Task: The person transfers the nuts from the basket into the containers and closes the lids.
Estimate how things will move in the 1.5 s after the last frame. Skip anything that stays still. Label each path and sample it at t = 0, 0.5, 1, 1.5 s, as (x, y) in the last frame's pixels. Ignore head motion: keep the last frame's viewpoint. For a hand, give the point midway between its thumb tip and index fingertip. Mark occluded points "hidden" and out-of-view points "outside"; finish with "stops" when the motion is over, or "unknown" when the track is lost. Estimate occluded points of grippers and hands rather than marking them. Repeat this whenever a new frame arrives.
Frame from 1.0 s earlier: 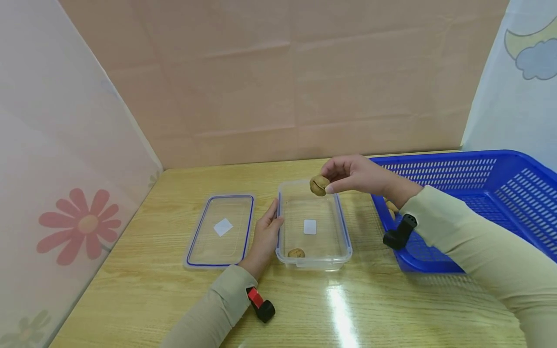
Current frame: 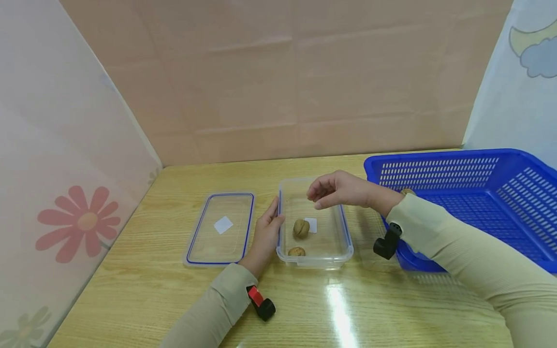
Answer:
right hand: (317, 203) (317, 201) (320, 192) (331, 183)

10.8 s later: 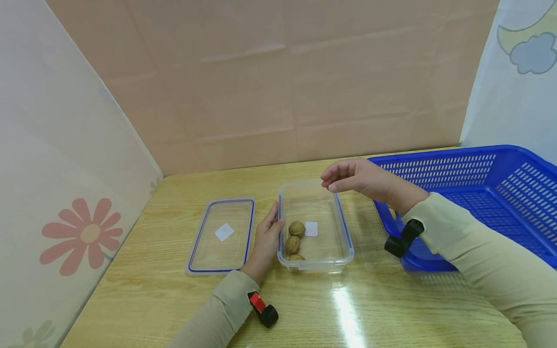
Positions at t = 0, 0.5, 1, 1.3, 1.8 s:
right hand: (331, 186) (345, 179) (362, 174) (369, 174) (382, 178)

